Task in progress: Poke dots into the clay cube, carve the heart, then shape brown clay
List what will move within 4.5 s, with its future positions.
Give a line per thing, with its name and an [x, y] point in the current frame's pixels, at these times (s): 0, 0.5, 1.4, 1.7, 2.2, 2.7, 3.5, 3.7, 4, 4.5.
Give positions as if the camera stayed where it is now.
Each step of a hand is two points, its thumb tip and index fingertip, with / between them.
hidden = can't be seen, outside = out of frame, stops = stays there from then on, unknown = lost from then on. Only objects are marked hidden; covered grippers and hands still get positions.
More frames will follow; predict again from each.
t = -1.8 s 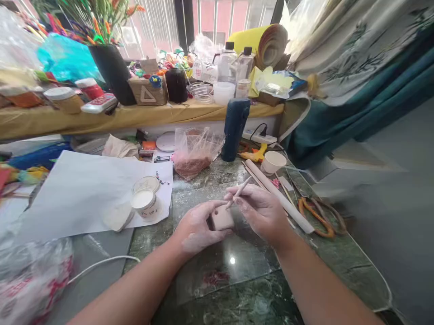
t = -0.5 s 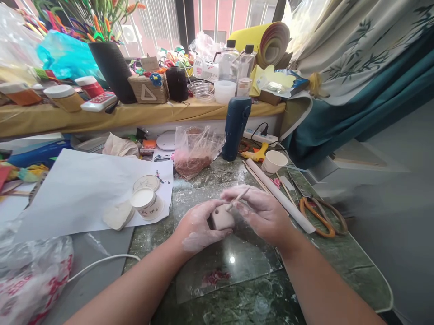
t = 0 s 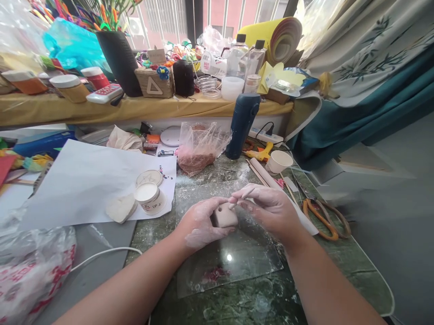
thin sculpting stick: [243, 198] [241, 198] [239, 198] [239, 198] [242, 201] [244, 196] [247, 193] [244, 201] [241, 205] [236, 213]
right hand: [237, 205]/[231, 203] [234, 206]/[231, 207] [234, 204]/[231, 205] [233, 207]/[224, 206] [233, 209]/[232, 209] [237, 202]/[236, 203] [244, 200]/[238, 188] [239, 208]/[233, 196] [237, 212]/[226, 200] [229, 223]/[217, 222]

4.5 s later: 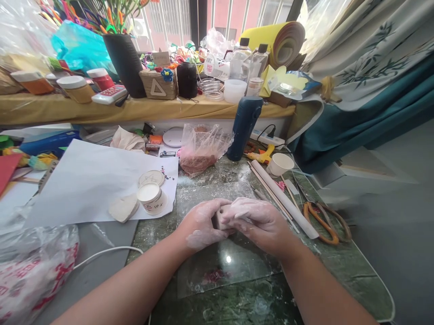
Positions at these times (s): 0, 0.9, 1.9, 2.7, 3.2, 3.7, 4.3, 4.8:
thin sculpting stick: [238, 215] [242, 214] [236, 220] [239, 220] [254, 203] [252, 201] [250, 210] [250, 213]
right hand: [231, 224]/[219, 223] [238, 223]/[226, 221] [227, 228]/[225, 228] [225, 227]/[232, 228] [246, 213]/[249, 210] [243, 212]/[236, 207] [237, 222]/[242, 219] [245, 223]/[237, 217]

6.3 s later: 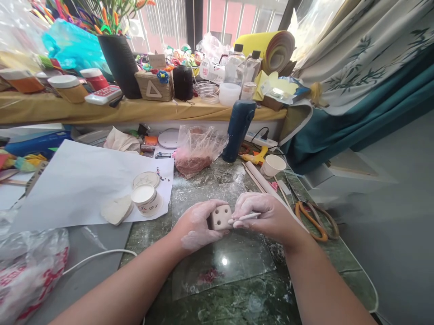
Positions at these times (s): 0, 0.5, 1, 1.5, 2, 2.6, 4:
thin sculpting stick: [245, 218] [268, 200] [244, 201] [237, 208] [237, 209] [238, 209] [256, 181]
right hand: [235, 228]/[236, 226] [247, 211]/[248, 207] [234, 213]/[227, 203] [227, 219]/[226, 213] [230, 217]/[227, 217] [232, 216]/[225, 216] [256, 176]/[254, 181]

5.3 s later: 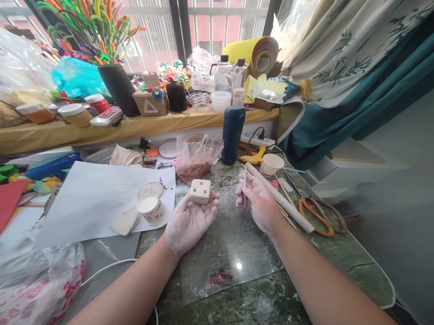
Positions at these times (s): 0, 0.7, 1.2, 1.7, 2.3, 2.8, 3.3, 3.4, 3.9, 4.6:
white clay dice cube: [200, 191] [194, 199] [218, 205] [232, 199] [223, 212] [212, 207] [207, 214] [208, 215] [205, 204] [211, 201]
thin sculpting stick: [245, 187] [245, 188] [236, 196] [243, 203] [233, 196] [238, 199] [234, 209] [235, 211] [225, 223] [227, 212]
left hand: [196, 191]/[210, 190] [191, 191]/[211, 193] [222, 212]/[211, 194] [224, 216]/[221, 200] [229, 228]/[222, 201] [211, 212]/[213, 192] [200, 199]/[206, 196] [202, 201]/[208, 197] [197, 192]/[207, 188] [204, 197]/[214, 189]
right hand: [240, 185]/[241, 177] [237, 191]/[234, 186] [226, 213]/[221, 191] [237, 185]/[233, 196] [226, 200]/[223, 198] [223, 209]/[219, 198] [219, 226]/[219, 191] [220, 226]/[214, 201] [219, 230]/[208, 213] [222, 220]/[214, 197]

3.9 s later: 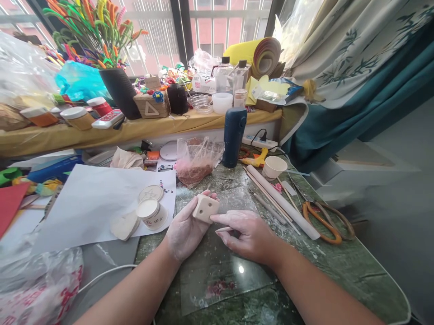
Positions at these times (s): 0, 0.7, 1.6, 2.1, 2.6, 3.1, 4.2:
white clay dice cube: [206, 209] [211, 206] [206, 225] [214, 218] [207, 206] [215, 206] [227, 202]
thin sculpting stick: [226, 229] [228, 217] [227, 230] [232, 214] [226, 218] [233, 209] [242, 211]
left hand: [197, 196]/[208, 191] [204, 202]/[215, 193] [198, 198]/[213, 201] [213, 215]/[219, 199] [200, 198]/[213, 195] [215, 218]/[223, 195] [225, 223]/[216, 201]
right hand: [220, 236]/[209, 218] [223, 225]/[215, 201] [217, 244]/[209, 214] [222, 224]/[221, 195] [218, 229]/[214, 205] [220, 225]/[220, 200] [233, 194]/[226, 198]

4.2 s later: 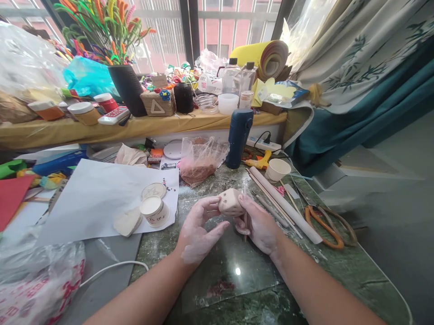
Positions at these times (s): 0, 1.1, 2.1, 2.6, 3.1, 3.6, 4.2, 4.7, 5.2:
white clay dice cube: [231, 202] [237, 230] [233, 231] stops
thin sculpting stick: [245, 212] [233, 199] [249, 209] [244, 205] [231, 206] [229, 215] [234, 212] [230, 213] [231, 214]
left hand: [228, 223]/[220, 201] [234, 247]/[233, 213] [240, 251]/[238, 219] [242, 254]/[237, 216] [244, 250]/[240, 223] [243, 251]/[240, 223] [243, 252]/[242, 222] [243, 251]/[242, 224] [243, 252]/[239, 227]
right hand: [237, 195]/[229, 199] [248, 217]/[226, 214] [246, 213]/[236, 202] [239, 211]/[230, 196] [225, 218]/[216, 216] [231, 221]/[219, 223] [225, 223]/[224, 228] [227, 223]/[221, 225] [225, 223]/[228, 225]

